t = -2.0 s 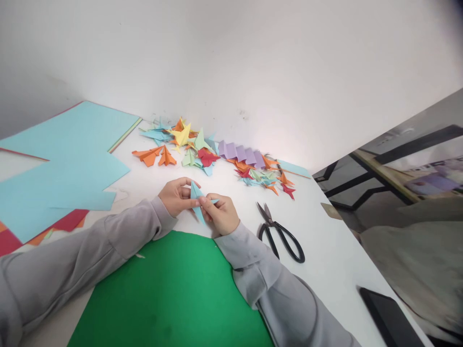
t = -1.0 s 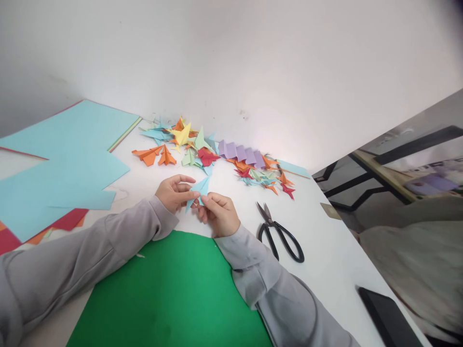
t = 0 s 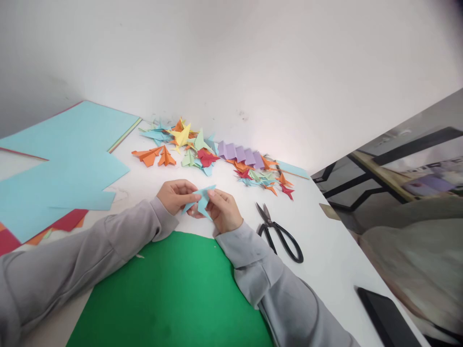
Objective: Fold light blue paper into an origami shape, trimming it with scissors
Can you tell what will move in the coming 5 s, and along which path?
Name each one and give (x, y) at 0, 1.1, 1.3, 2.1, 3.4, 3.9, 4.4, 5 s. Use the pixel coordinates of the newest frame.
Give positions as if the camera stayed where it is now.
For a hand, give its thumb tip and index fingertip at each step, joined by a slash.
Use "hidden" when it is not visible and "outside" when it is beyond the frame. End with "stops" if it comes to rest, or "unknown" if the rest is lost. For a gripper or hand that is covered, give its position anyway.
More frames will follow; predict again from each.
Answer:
left hand: (205, 198)/(197, 193) (206, 204)/(207, 199) (205, 196)/(205, 198) (206, 197)/(193, 196) (204, 189)/(194, 190) (207, 200)/(194, 194) (208, 203)/(194, 194) (206, 195)/(197, 191)

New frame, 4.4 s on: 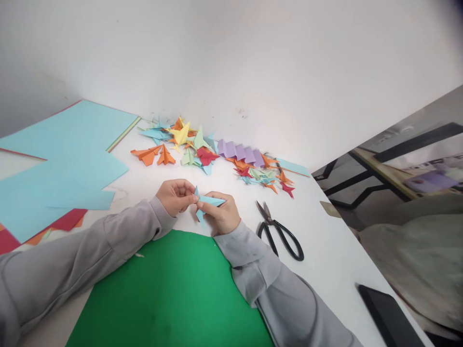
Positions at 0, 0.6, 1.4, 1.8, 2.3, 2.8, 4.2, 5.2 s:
left hand: (207, 201)/(193, 193) (205, 194)/(196, 189) (206, 193)/(194, 198) (207, 197)/(195, 201) (207, 194)/(195, 198) (208, 197)/(194, 201) (210, 199)/(196, 203) (209, 208)/(204, 214)
right hand: (195, 204)/(200, 205) (196, 202)/(199, 205) (209, 190)/(202, 203) (204, 196)/(200, 206) (202, 200)/(193, 206) (196, 205)/(197, 210) (205, 195)/(203, 206) (200, 194)/(203, 208)

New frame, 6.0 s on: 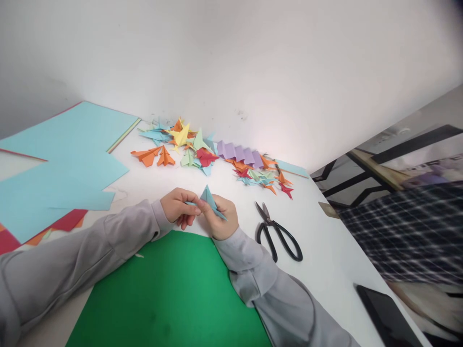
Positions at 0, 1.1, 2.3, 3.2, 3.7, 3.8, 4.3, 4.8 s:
light blue folded origami piece: (208, 200) (208, 197) (203, 215) (201, 191) (202, 192) (201, 190) stops
left hand: (203, 212)/(199, 213) (208, 213)/(207, 216) (203, 218)/(189, 222) (210, 200)/(197, 208) (210, 206)/(197, 210) (210, 204)/(198, 208) (210, 203)/(197, 208) (206, 193)/(197, 197)
right hand: (199, 200)/(200, 214) (198, 200)/(207, 216) (207, 191)/(207, 205) (202, 194)/(203, 210) (201, 192)/(207, 213) (204, 191)/(205, 210) (207, 188)/(206, 208) (219, 184)/(205, 201)

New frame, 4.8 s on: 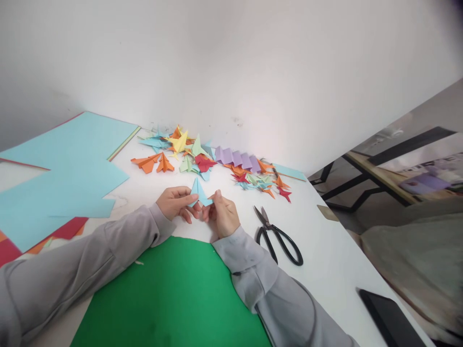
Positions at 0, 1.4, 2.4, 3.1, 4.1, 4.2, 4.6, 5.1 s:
left hand: (205, 199)/(197, 203) (201, 199)/(196, 195) (201, 202)/(197, 197) (201, 205)/(201, 198) (200, 207)/(199, 201) (201, 208)/(200, 199) (201, 204)/(200, 198) (199, 203)/(199, 199)
right hand: (217, 189)/(204, 207) (202, 201)/(203, 195) (204, 200)/(205, 197) (203, 204)/(203, 201) (202, 206)/(204, 201) (201, 206)/(204, 201) (201, 206)/(200, 200) (201, 205)/(200, 202)

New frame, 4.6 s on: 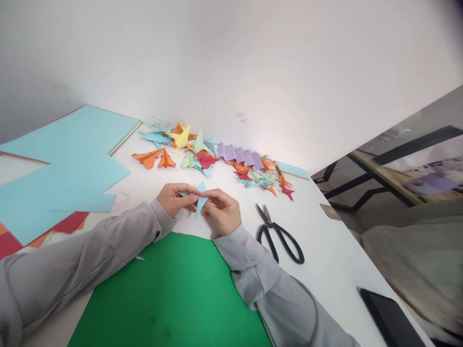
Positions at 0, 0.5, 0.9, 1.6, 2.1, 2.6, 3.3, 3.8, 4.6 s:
left hand: (203, 200)/(201, 195) (200, 199)/(200, 195) (203, 203)/(198, 197) (202, 199)/(187, 193) (204, 203)/(195, 191) (203, 204)/(194, 193) (203, 200)/(193, 193) (205, 205)/(195, 195) (204, 214)/(200, 201)
right hand: (203, 203)/(201, 197) (202, 201)/(201, 198) (201, 199)/(207, 196) (200, 200)/(204, 201) (201, 201)/(204, 204) stops

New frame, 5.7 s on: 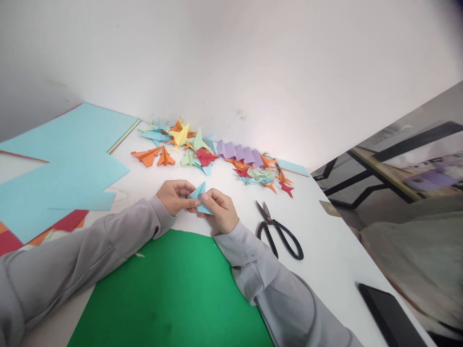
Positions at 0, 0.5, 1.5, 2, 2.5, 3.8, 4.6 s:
left hand: (207, 208)/(197, 195) (204, 200)/(197, 191) (207, 201)/(196, 195) (207, 214)/(200, 196) (208, 215)/(200, 197) (206, 195)/(198, 197) (207, 197)/(195, 196)

